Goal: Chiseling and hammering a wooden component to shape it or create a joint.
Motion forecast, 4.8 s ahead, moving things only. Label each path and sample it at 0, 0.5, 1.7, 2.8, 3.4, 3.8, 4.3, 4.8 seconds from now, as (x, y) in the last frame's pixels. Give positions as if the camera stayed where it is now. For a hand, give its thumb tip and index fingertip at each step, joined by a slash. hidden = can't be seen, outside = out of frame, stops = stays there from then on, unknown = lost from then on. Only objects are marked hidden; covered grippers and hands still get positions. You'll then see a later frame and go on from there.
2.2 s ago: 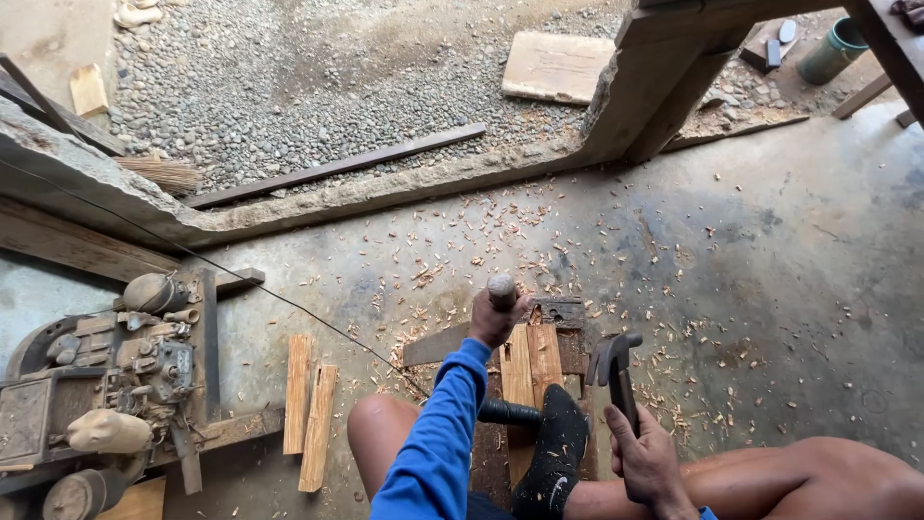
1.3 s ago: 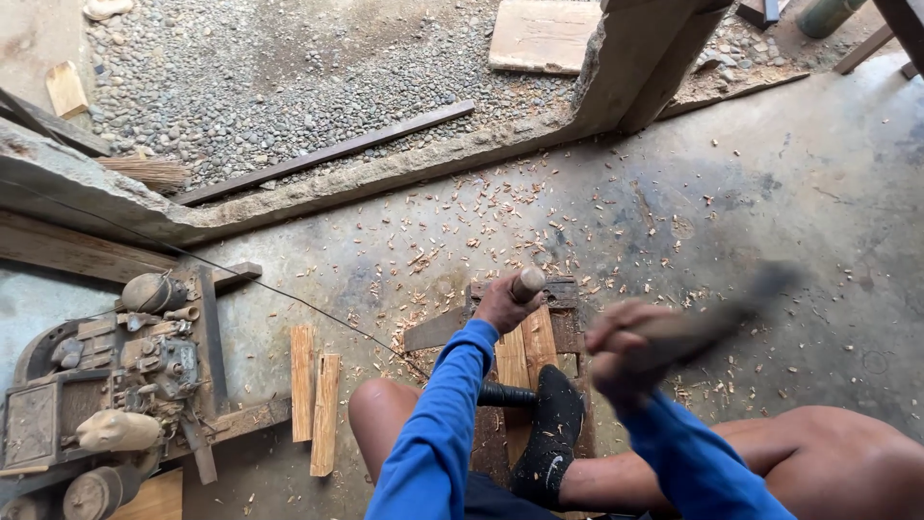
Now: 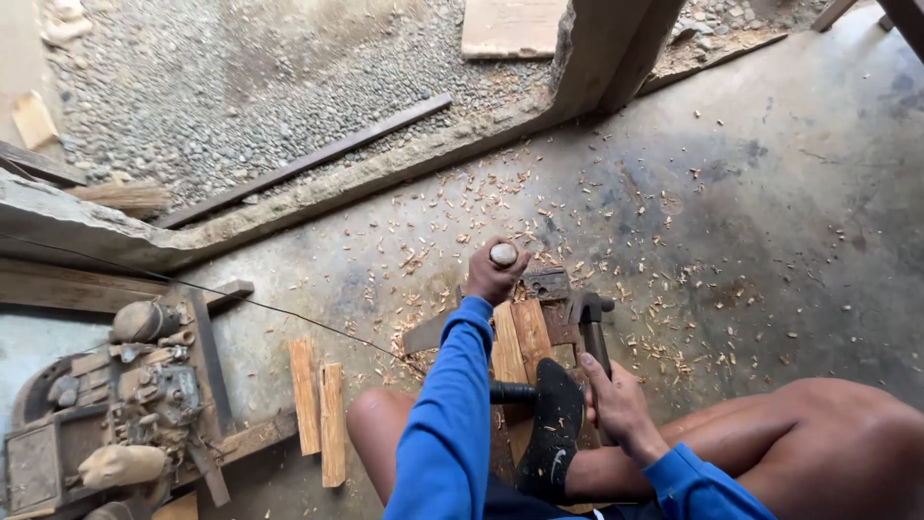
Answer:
claw hammer: (595, 341) (585, 354) (583, 352) (581, 383) (584, 382) (582, 375) (575, 357) (513, 356)
narrow chisel with wooden handle: (501, 263) (504, 384) (458, 239) (408, 411) (432, 334) (435, 316) (480, 337) (481, 347)
left hand: (529, 249)/(516, 250) (524, 378)/(516, 371) (469, 209)/(460, 216) (337, 398)/(351, 365) (428, 316)/(407, 300) (461, 303)/(433, 292) (508, 337)/(496, 330) (519, 338)/(510, 325)
right hand: (586, 354)/(586, 379) (577, 363)/(579, 388) (576, 357)/(581, 385) (568, 375)/(571, 401) (573, 376)/(574, 400) (571, 369)/(575, 393) (564, 370)/(575, 393) (523, 386)/(537, 370)

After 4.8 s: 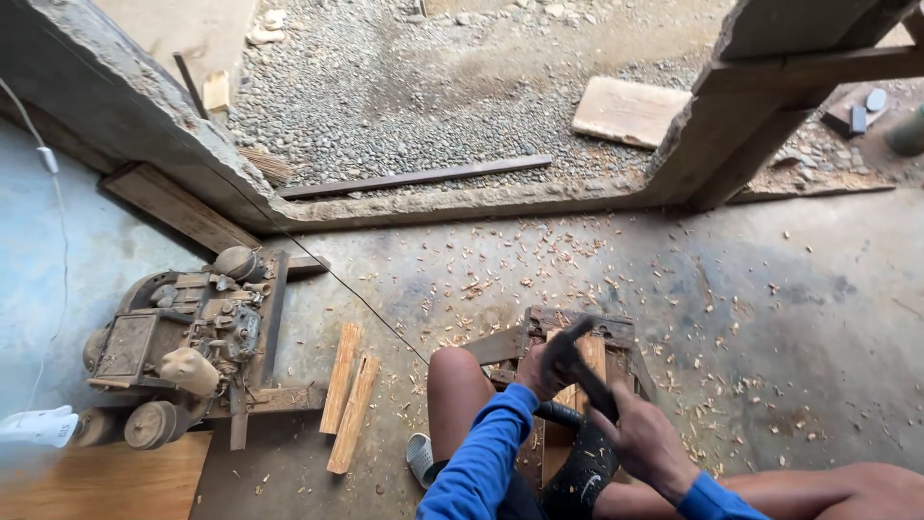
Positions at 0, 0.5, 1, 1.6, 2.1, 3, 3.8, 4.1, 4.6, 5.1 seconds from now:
claw hammer: (586, 378) (646, 415) (639, 426) (637, 392) (681, 171) (585, 201) (641, 185) (587, 263) (585, 283) (642, 170)
narrow chisel with wooden handle: (546, 370) (563, 351) (562, 310) (557, 300) (557, 294) (569, 306) (568, 294) (568, 302) (573, 321) (570, 298)
left hand: (584, 373)/(579, 359) (585, 358)/(577, 345) (591, 309)/(579, 300) (581, 303)/(568, 292) (576, 294)/(566, 290) (589, 314)/(587, 302) (587, 300)/(582, 297) (585, 312)/(581, 311) (593, 330)/(582, 321) (588, 303)/(581, 303)
right hand: (589, 408)/(606, 398) (609, 404)/(628, 401) (631, 448)/(634, 467) (629, 416)/(629, 430) (637, 207)/(626, 210) (580, 220)/(595, 230) (616, 144)/(620, 154) (594, 274)/(601, 267) (601, 293)/(603, 283) (621, 130)/(635, 151)

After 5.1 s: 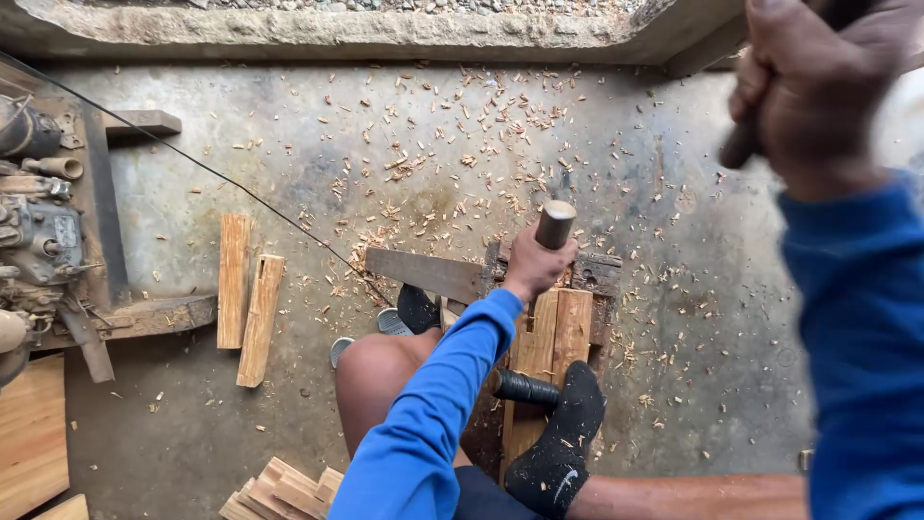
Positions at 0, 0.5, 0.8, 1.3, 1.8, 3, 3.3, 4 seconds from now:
claw hammer: (772, 101) (692, 303) (667, 394) (624, 370) (628, 371) (613, 373) (624, 383) (630, 415)
narrow chisel with wooden handle: (552, 233) (571, 362) (533, 303) (519, 300) (501, 302) (511, 298) (518, 324) (541, 274)
left hand: (575, 245)/(563, 240) (572, 390)/(596, 360) (538, 320)/(531, 301) (520, 314)/(526, 298) (507, 313)/(508, 303) (522, 312)/(529, 284) (521, 338)/(545, 327) (556, 292)/(567, 278)
right hand: (772, 3)/(773, 57) (657, 337)/(671, 328) (641, 402)/(650, 399) (600, 386)/(616, 379) (605, 388)/(614, 383) (588, 387)/(601, 381) (598, 409)/(614, 398) (615, 443)/(608, 436)

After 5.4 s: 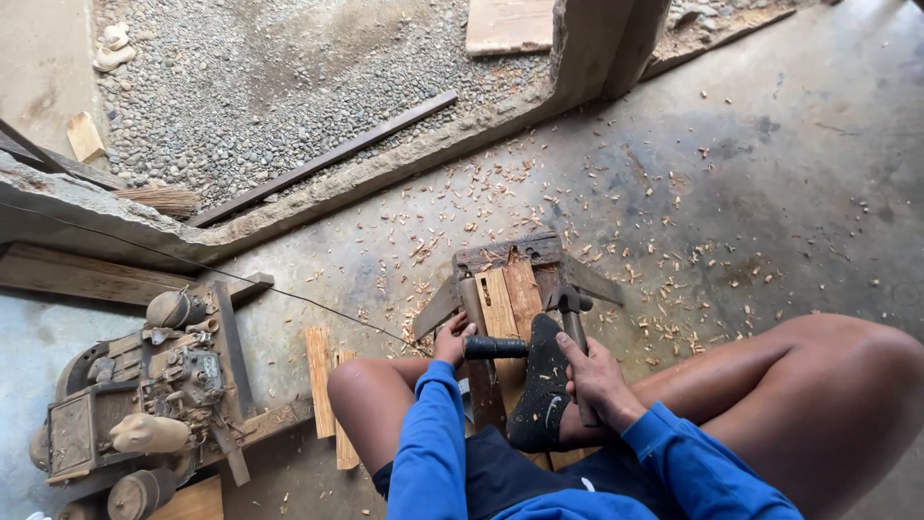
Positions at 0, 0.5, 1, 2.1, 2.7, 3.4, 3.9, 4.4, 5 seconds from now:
claw hammer: (575, 339) (581, 340) (582, 336) (578, 334) (579, 342) (581, 341) (582, 341) (592, 227) (512, 273)
wide chisel with black-wrapped handle: (492, 348) (494, 340) (481, 298) (430, 222) (440, 226) (459, 241) (468, 242) (470, 255) (465, 257)
left hand: (478, 320)/(467, 306) (455, 307)/(457, 311) (450, 276)/(451, 276) (480, 227)/(458, 206) (502, 232)/(489, 222) (519, 250)/(506, 244) (518, 251)/(510, 248) (520, 266)/(511, 260) (517, 272)/(510, 266)
right hand: (562, 336)/(567, 356) (567, 335)/(572, 357) (570, 333)/(575, 355) (569, 332)/(575, 354) (567, 334)/(573, 356) (569, 333)/(575, 357) (571, 333)/(576, 356) (544, 282)/(546, 277) (506, 293)/(523, 280)

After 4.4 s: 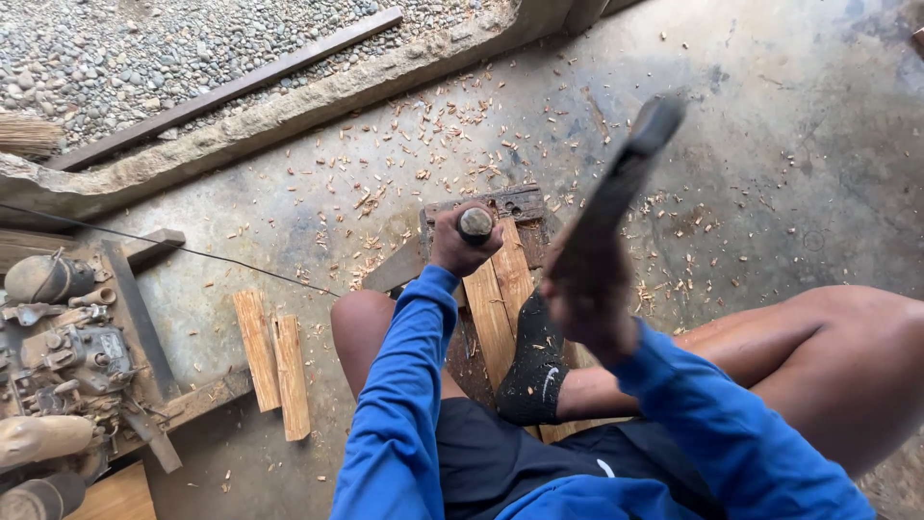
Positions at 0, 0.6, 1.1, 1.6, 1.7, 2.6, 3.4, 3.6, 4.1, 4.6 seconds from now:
claw hammer: (614, 195) (508, 245) (563, 300) (555, 291) (553, 264) (490, 211) (622, 185) (494, 234) (580, 310) (562, 297)
wide chisel with black-wrapped handle: (474, 230) (467, 229) (472, 199) (476, 202) (479, 202) (462, 215) (460, 221) (461, 220) (464, 215) (417, 211)
left hand: (502, 231)/(491, 223) (496, 236)/(487, 229) (501, 201)/(492, 193) (501, 198)/(490, 196) (503, 200)/(493, 196) (490, 213)/(482, 212) (485, 216)/(477, 211) (481, 212)/(474, 190) (494, 199)/(481, 198) (449, 199)/(424, 188)
right hand: (553, 260)/(551, 251) (503, 270)/(521, 254) (559, 315)/(565, 337) (549, 304)/(554, 327) (550, 285)/(551, 300) (490, 236)/(521, 230) (585, 263)/(581, 214) (494, 258)/(520, 257) (574, 325)/(572, 347) (557, 307)/(556, 332)

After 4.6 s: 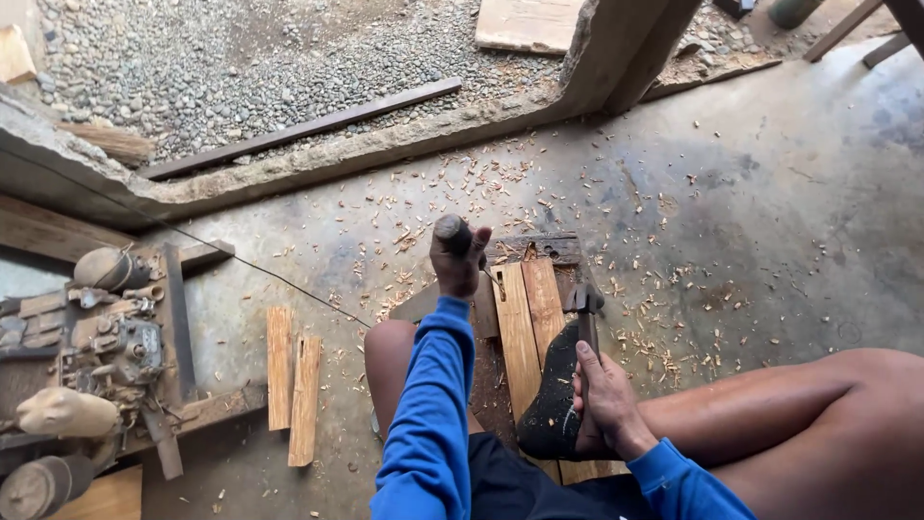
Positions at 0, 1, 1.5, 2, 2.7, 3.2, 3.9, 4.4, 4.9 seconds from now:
claw hammer: (588, 338) (577, 337) (570, 331) (497, 272) (585, 244) (576, 308) (575, 330) (563, 309) (516, 269)
wide chisel with black-wrapped handle: (458, 243) (486, 249) (483, 259) (493, 257) (505, 254) (466, 249) (481, 265) (475, 268) (492, 281)
left hand: (489, 234)/(466, 223) (513, 248)/(503, 239) (510, 254)/(502, 249) (515, 259)/(512, 257) (528, 256)/(514, 239) (488, 240)/(479, 237) (506, 261)/(497, 254) (501, 262)/(493, 257) (520, 279)/(502, 266)
right hand: (582, 347)/(579, 372) (572, 346)/(572, 371) (565, 341)/(565, 367) (502, 293)/(528, 276) (525, 283)/(546, 269) (569, 335)/(574, 355) (569, 346)/(574, 370) (558, 332)/(564, 350) (519, 295)/(548, 289)

